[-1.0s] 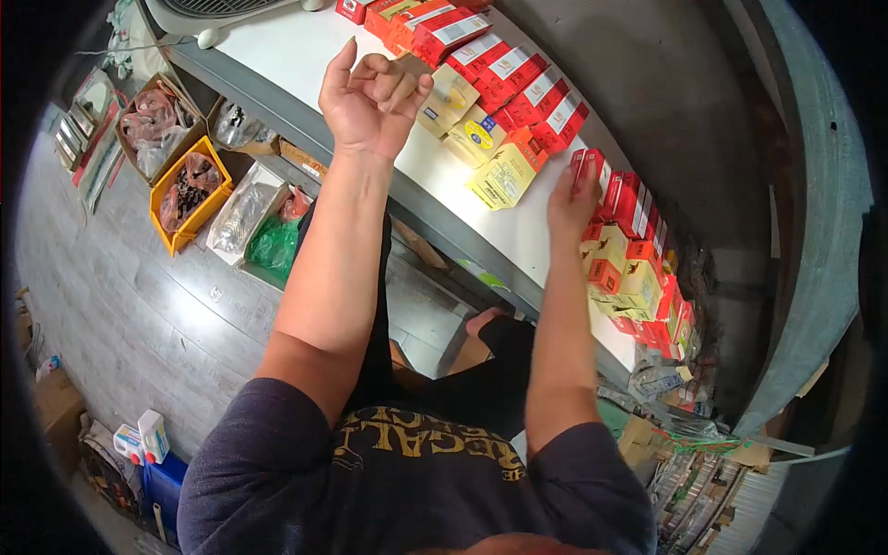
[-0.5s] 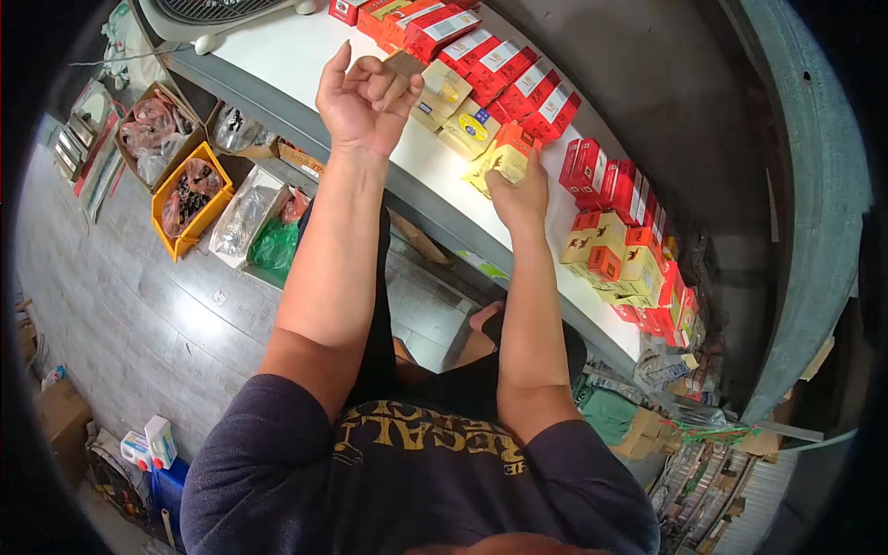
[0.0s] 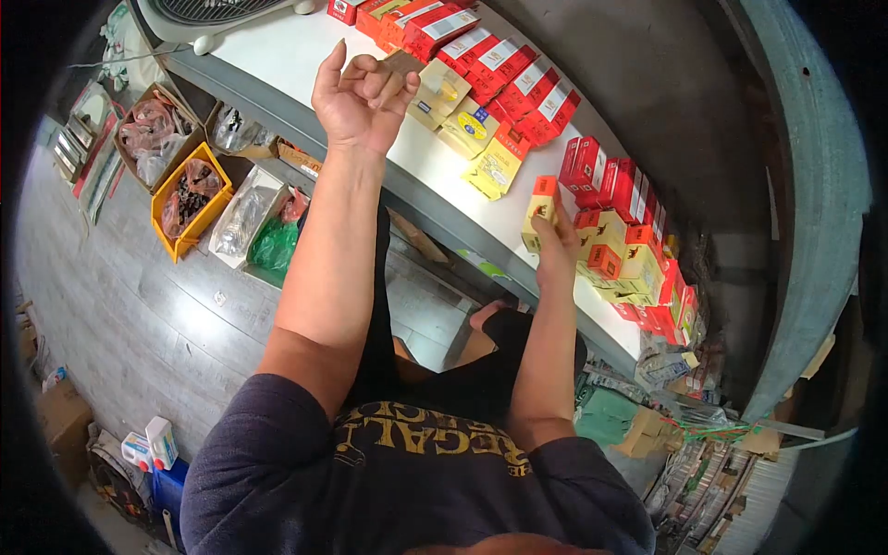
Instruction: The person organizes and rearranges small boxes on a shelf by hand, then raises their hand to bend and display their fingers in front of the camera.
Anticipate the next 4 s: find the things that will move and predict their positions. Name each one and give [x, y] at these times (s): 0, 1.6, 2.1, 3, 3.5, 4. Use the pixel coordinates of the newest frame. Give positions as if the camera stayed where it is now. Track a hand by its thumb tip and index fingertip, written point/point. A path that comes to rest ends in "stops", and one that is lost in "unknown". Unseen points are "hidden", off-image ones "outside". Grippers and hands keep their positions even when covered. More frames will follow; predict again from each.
yellow box with orange end: [540, 212] hidden [555, 227] stops
red box with white label: [551, 111] [556, 104] [570, 118] [585, 157] hidden hidden
right hand: [537, 216]/[549, 196] [528, 104]/[570, 104] [580, 133]/[583, 128] [579, 168]/[602, 147] [544, 136]/[564, 117] [543, 137]/[556, 122]

